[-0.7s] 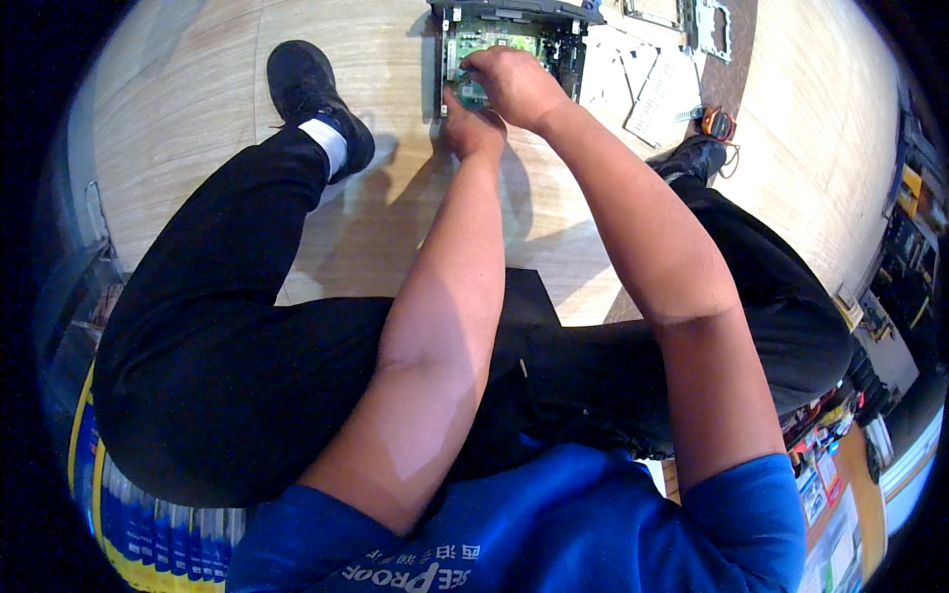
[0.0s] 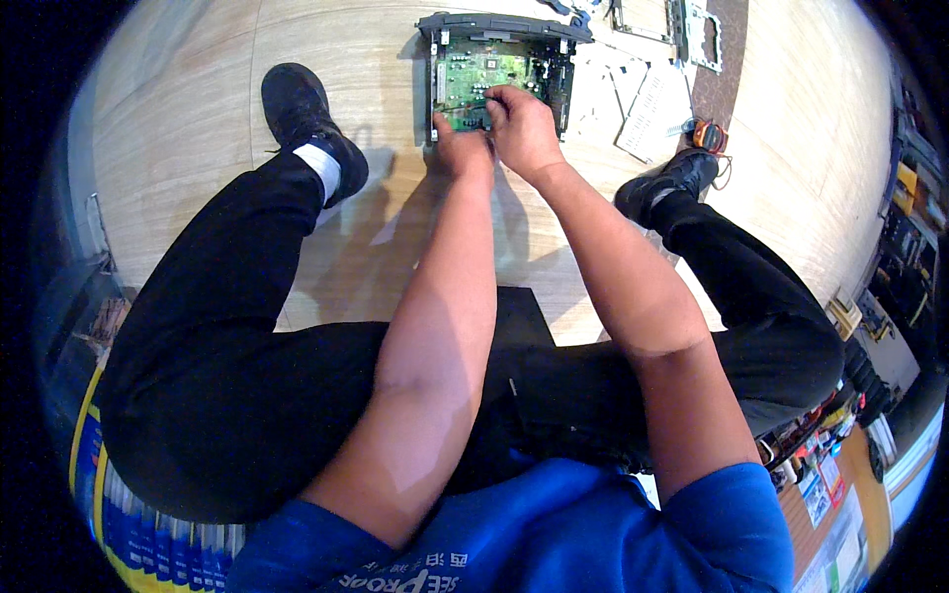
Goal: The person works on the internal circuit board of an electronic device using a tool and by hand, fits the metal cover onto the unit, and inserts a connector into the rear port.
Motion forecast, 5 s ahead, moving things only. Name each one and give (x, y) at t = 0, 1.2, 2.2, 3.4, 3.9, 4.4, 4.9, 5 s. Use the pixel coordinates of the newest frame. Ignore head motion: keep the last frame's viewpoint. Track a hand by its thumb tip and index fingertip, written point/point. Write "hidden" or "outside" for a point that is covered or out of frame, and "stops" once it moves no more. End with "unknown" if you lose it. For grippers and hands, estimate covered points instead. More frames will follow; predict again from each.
thin dark wire with connector: (466, 107) (459, 106) (452, 107) hidden (443, 108) stops
left hand: (466, 117)/(447, 107) (445, 112)/(449, 111) (454, 119)/(442, 119) (416, 121)/(445, 115) (424, 116)/(453, 115) (428, 114)/(458, 116) (432, 117)/(463, 112) (434, 116)/(466, 112)

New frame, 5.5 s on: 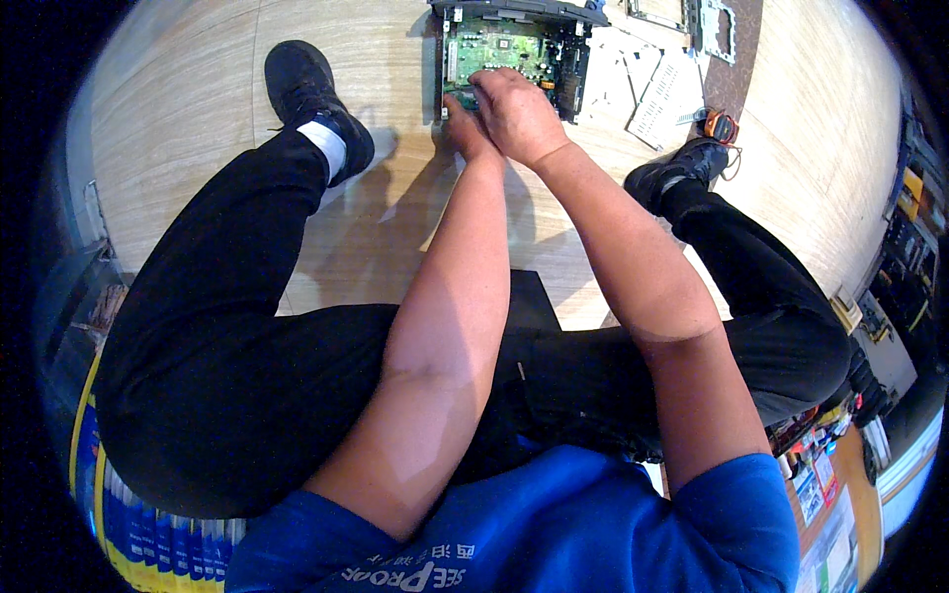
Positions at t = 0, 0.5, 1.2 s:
left hand: (434, 94)/(465, 90) (431, 94)/(462, 83) (480, 106)/(461, 93)
right hand: (466, 95)/(463, 83) (462, 99)/(462, 86) (445, 110)/(447, 94)

